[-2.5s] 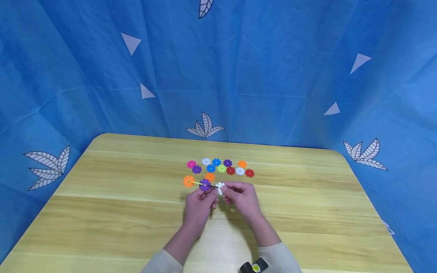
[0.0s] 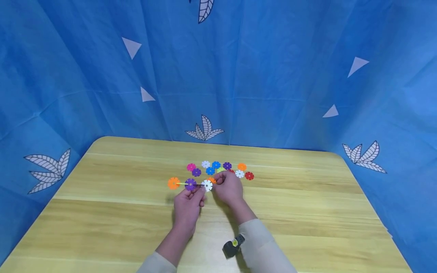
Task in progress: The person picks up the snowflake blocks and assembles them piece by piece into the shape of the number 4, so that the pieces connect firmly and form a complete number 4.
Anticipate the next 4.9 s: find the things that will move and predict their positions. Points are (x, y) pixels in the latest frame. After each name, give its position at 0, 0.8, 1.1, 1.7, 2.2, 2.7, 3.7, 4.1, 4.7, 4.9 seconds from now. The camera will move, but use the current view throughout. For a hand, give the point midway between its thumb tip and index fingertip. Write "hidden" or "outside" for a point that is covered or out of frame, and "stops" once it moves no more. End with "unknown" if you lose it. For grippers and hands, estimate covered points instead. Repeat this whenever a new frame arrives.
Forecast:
orange snowflake block: (212, 180) (215, 184) (216, 186) (217, 188) (218, 189) (218, 190) (219, 190) (218, 189) stops
right hand: (216, 183) (215, 188) (218, 189) (219, 191) (219, 191) (220, 192) (219, 191) (219, 190) (220, 187) (220, 187)

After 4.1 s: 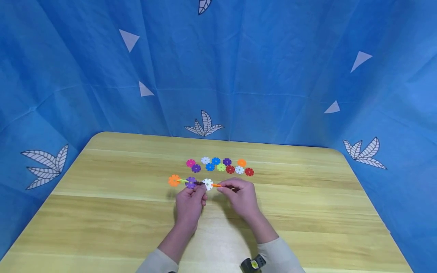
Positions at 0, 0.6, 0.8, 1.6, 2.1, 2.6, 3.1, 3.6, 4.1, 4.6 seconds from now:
right hand: (219, 186) (220, 183) (220, 183) (240, 176) (249, 170) (250, 171) (250, 172) stops

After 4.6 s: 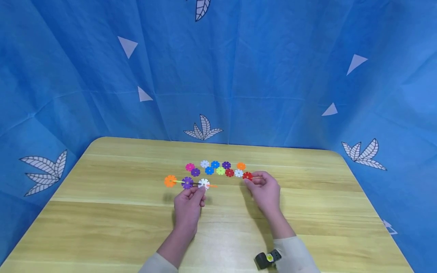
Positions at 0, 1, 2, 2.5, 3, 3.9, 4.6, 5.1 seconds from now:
multicolored snowflake block chain: (188, 183) (188, 183) (190, 186) (189, 184) (192, 184) (201, 182) (213, 188) (216, 194)
orange snowflake block: (212, 186) (213, 186) (214, 189) (213, 189) (216, 188) (223, 185) (236, 186) (237, 185)
red snowflake block: (247, 176) (226, 189) (221, 191) (221, 192) (223, 190) (230, 186) (243, 185) (244, 180)
left hand: (206, 187) (207, 187) (208, 191) (208, 191) (211, 191) (202, 187) (195, 191) (200, 206)
right hand: (248, 178) (229, 190) (224, 190) (223, 192) (225, 190) (232, 186) (244, 182) (245, 177)

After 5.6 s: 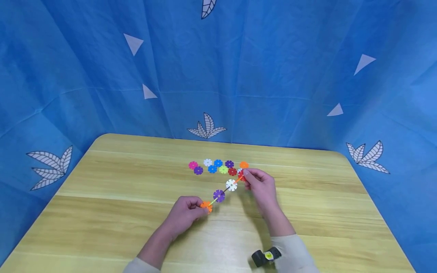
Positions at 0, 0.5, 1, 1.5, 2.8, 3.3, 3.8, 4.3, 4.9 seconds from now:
multicolored snowflake block chain: (221, 194) (218, 189) (213, 184) (214, 182) (213, 184) (202, 181) (203, 183) (205, 183) (209, 185)
orange snowflake block: (238, 180) (233, 174) (226, 167) (227, 165) (228, 169) (216, 164) (216, 166) (218, 167) (222, 170)
red snowflake block: (243, 175) (239, 169) (230, 161) (230, 160) (233, 164) (220, 159) (220, 161) (223, 162) (227, 166)
white snowflake block: (241, 171) (241, 171) (241, 171) (241, 171) (242, 174) (242, 175) (240, 178) (234, 188) (220, 195)
left hand: (210, 211) (207, 208) (204, 204) (206, 202) (204, 203) (194, 201) (194, 202) (197, 204) (199, 205)
right hand: (244, 171) (246, 168) (250, 170) (246, 171) (244, 175) (245, 175) (243, 180) (237, 190) (224, 198)

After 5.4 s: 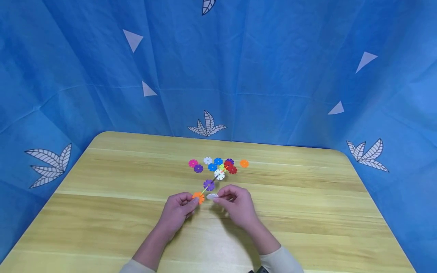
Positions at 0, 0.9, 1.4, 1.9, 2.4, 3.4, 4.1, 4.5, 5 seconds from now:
multicolored snowflake block chain: (210, 184) (210, 184) (211, 184) (210, 187) (209, 188) (205, 191) (207, 193) (209, 196) (205, 196)
orange snowflake block: (224, 170) (224, 171) (224, 171) (224, 174) (223, 173) (220, 175) (222, 179) (225, 182) (221, 181)
red snowflake block: (229, 165) (229, 167) (229, 168) (229, 169) (228, 168) (225, 170) (228, 174) (230, 177) (226, 177)
white snowflake block: (212, 196) (210, 196) (209, 197) (206, 200) (205, 201) (201, 205) (203, 208) (204, 210) (200, 209)
left hand: (201, 203) (200, 203) (200, 203) (200, 205) (201, 207) (196, 209) (197, 211) (198, 214) (194, 213)
right hand: (217, 198) (215, 196) (214, 198) (212, 199) (211, 201) (232, 174) (235, 168) stops

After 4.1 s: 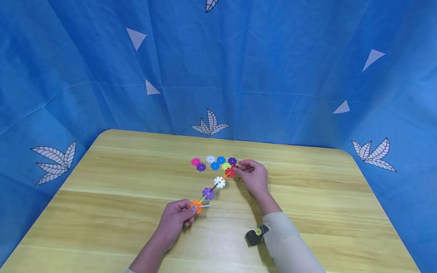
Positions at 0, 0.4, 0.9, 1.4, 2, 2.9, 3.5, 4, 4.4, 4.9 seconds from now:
red snowflake block: (236, 168) (236, 168) (235, 168) (235, 171) (235, 175) (235, 184) (231, 195) (225, 204) (219, 208) (217, 210)
right hand: (237, 167) (237, 169) (237, 169) (237, 172) (237, 177) (238, 188) (234, 198) (227, 205) (222, 207) (219, 210)

